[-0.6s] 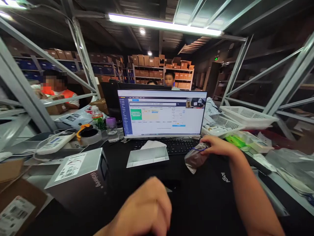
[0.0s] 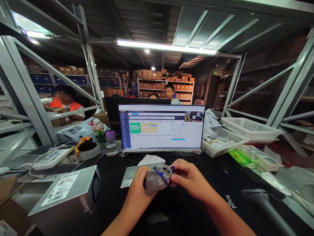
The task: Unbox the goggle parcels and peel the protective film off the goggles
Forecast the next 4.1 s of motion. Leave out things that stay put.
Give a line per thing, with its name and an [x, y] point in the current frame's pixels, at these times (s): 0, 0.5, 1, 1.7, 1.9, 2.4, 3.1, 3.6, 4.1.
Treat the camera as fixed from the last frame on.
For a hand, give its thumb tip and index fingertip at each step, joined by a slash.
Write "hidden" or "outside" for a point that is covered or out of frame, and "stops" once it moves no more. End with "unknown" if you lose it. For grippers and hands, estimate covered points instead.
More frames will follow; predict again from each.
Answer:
gray drawstring pouch: [157, 180] [158, 182] [153, 175] [152, 183] [154, 182] [154, 201] [154, 215] [156, 191] [158, 200]
left hand: [155, 183]/[155, 175] [156, 182]/[157, 174] [140, 173]/[146, 165] [156, 179]/[151, 170] [156, 177]/[152, 169] [154, 217]/[156, 199] [159, 221]/[159, 191] [156, 194]/[157, 178] [162, 225]/[156, 184]
right hand: [169, 180]/[167, 177] [172, 183]/[178, 180] [190, 176]/[187, 178] [168, 189]/[169, 180] [167, 193]/[172, 188] [181, 161]/[183, 169] [169, 174]/[169, 168] [169, 196]/[165, 182] [175, 188]/[170, 193]

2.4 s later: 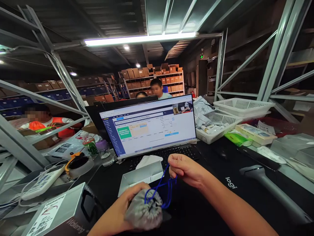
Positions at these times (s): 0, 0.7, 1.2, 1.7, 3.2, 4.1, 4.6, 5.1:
gray drawstring pouch: [144, 210] [149, 222] [145, 198] [146, 209] [155, 196] [155, 205] [151, 192] [156, 202]
red mirrored goggles: hidden hidden hidden hidden [158, 176] [155, 195] hidden hidden
left hand: [148, 225]/[150, 204] [153, 228]/[153, 194] [148, 200]/[147, 183] [153, 235]/[142, 192] [151, 207]/[139, 188] [145, 208]/[144, 211] [151, 200]/[149, 183] [152, 203]/[157, 184]
right hand: [167, 161]/[173, 167] [162, 175]/[161, 167] [158, 201]/[151, 188] [165, 190]/[158, 199] [169, 184]/[168, 189] [169, 203]/[166, 212] [165, 193]/[169, 195] [167, 197]/[170, 198]

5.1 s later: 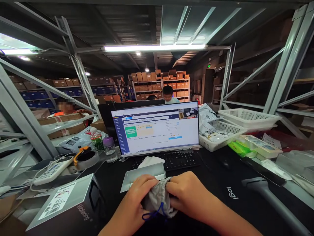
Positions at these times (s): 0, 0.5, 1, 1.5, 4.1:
gray drawstring pouch: [159, 198] [158, 174] [147, 163] [165, 188] [209, 194]
red mirrored goggles: hidden hidden [185, 150] [201, 136] [195, 133]
left hand: [155, 199]/[161, 182] [137, 169]/[143, 162] [134, 169]/[133, 164] [152, 182]/[147, 177] [204, 185]/[204, 189]
right hand: [169, 195]/[172, 196] [175, 167]/[181, 178] [195, 148]/[195, 153] [214, 139]/[213, 136] [210, 128]/[206, 138]

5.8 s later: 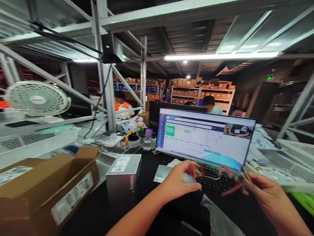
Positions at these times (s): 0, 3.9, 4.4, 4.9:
red mirrored goggles: [221, 176] hidden hidden [181, 159]
right hand: [238, 178]/[237, 180] outside outside [259, 177]/[258, 175]

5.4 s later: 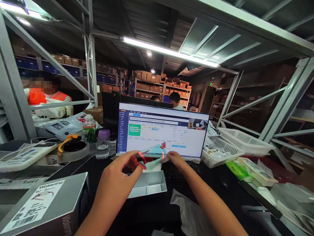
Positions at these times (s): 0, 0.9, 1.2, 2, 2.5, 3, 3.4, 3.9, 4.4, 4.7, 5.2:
red mirrored goggles: [149, 159] [172, 177] [180, 175] [176, 183] [176, 188] [176, 189] [163, 186] [162, 184] [165, 176] [168, 175] [169, 182]
light gray cleaning cloth: [155, 166] [161, 181] [164, 194] [202, 165] [206, 183] [182, 200] [173, 188] [173, 187] [165, 178] [168, 179] [177, 186]
left hand: [139, 164]/[140, 154] [160, 183]/[162, 168] [172, 188]/[176, 175] [167, 188]/[173, 174] [167, 192]/[172, 177] [168, 191]/[175, 175] [163, 186]/[169, 173] [163, 183]/[166, 171] [160, 182]/[163, 169] [160, 183]/[166, 167] [162, 184]/[169, 168]
right hand: [168, 148]/[167, 147] [174, 192]/[171, 189] [175, 190]/[182, 191] [216, 157]/[218, 151] [218, 158]/[218, 161] [197, 181]/[195, 180] [181, 191]/[174, 176] [185, 189]/[176, 178] [179, 199]/[172, 189] [180, 204]/[170, 193] [194, 186]/[185, 177]

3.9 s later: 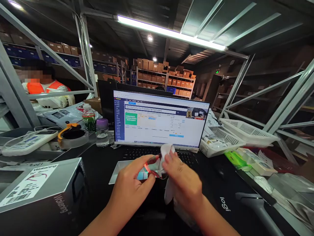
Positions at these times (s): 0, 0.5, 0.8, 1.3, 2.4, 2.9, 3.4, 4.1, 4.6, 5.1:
red mirrored goggles: [150, 170] [153, 163] [156, 162] [157, 168] [158, 163] [159, 167] [171, 176] [169, 175] [168, 174] [153, 168]
light gray cleaning cloth: [169, 174] [163, 165] [167, 167] [175, 175] [178, 181] [165, 190] [175, 196] [179, 198] [194, 189] [195, 185]
left hand: [152, 170]/[156, 158] [148, 168]/[153, 156] [149, 169]/[155, 155] [150, 170]/[157, 155] [152, 168]/[154, 149] [151, 170]/[154, 151] [162, 180]/[164, 157] [161, 179]/[164, 157] [160, 176]/[163, 154] [141, 168]/[152, 152]
right hand: [174, 176]/[162, 166] [167, 185]/[157, 175] [166, 190]/[154, 180] [183, 174]/[172, 164] [178, 158]/[172, 155] [173, 188]/[162, 166] [173, 189]/[173, 183] [176, 184]/[176, 174] [184, 170]/[180, 160] [198, 175]/[196, 169]

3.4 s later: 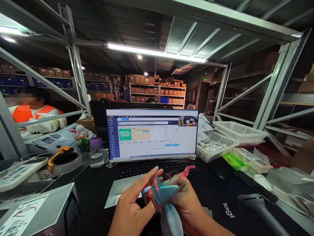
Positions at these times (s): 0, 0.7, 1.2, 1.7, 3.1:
red mirrored goggles: [164, 187] [162, 186] [161, 185] [147, 182] [153, 179]
light gray cleaning cloth: [168, 206] [172, 208] [185, 196] [190, 193] [163, 187]
left hand: [157, 192]/[157, 169] [156, 192]/[156, 169] [155, 189]/[156, 166] [135, 184]/[145, 166] [153, 201]/[154, 182]
right hand: [165, 200]/[167, 194] [167, 194]/[169, 185] [174, 178]/[172, 169] [191, 182]/[190, 176] [158, 203]/[174, 202]

